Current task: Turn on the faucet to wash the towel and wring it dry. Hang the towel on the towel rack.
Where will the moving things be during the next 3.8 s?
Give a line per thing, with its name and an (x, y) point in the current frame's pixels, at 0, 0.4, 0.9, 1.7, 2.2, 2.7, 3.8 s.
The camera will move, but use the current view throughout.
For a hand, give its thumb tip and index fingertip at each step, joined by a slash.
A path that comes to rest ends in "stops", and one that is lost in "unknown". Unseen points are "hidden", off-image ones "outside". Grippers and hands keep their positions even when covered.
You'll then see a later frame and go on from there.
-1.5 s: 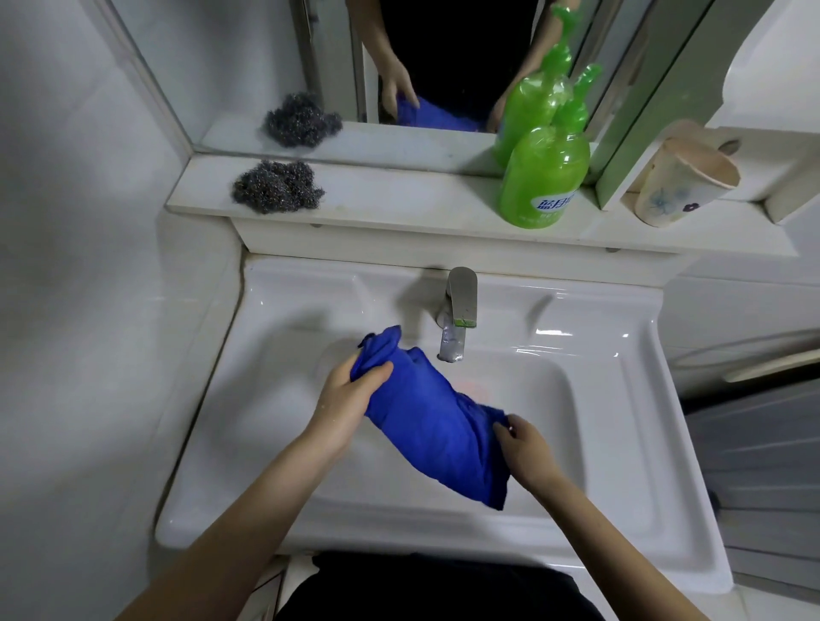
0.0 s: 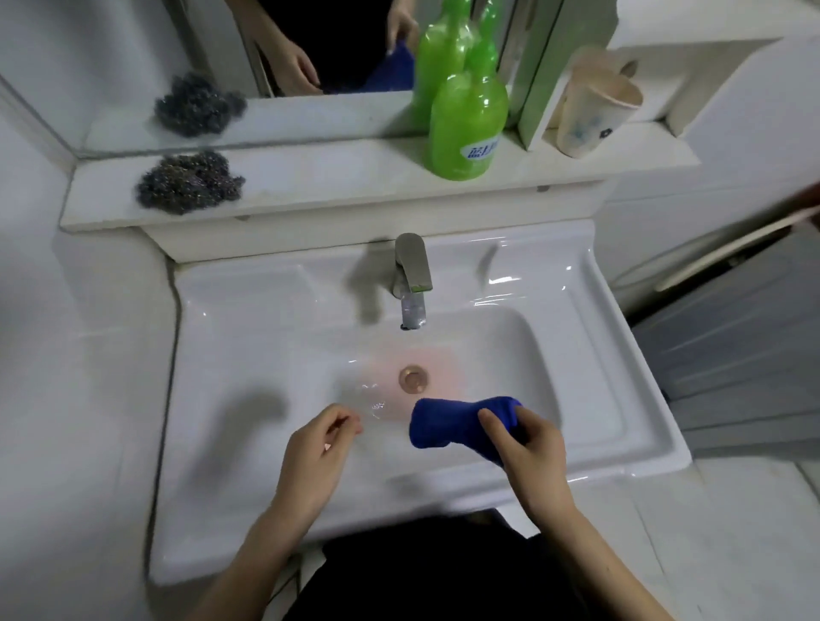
blue towel: (464, 425) (571, 492) outside outside outside outside outside
left hand: (352, 426)/(359, 433) (429, 462)/(428, 454) (623, 599)/(644, 613) (763, 455)/(792, 466) (734, 371)/(764, 372) (766, 281)/(776, 287) unknown
right hand: (485, 413)/(512, 444) (616, 491)/(614, 527) outside outside outside outside unknown

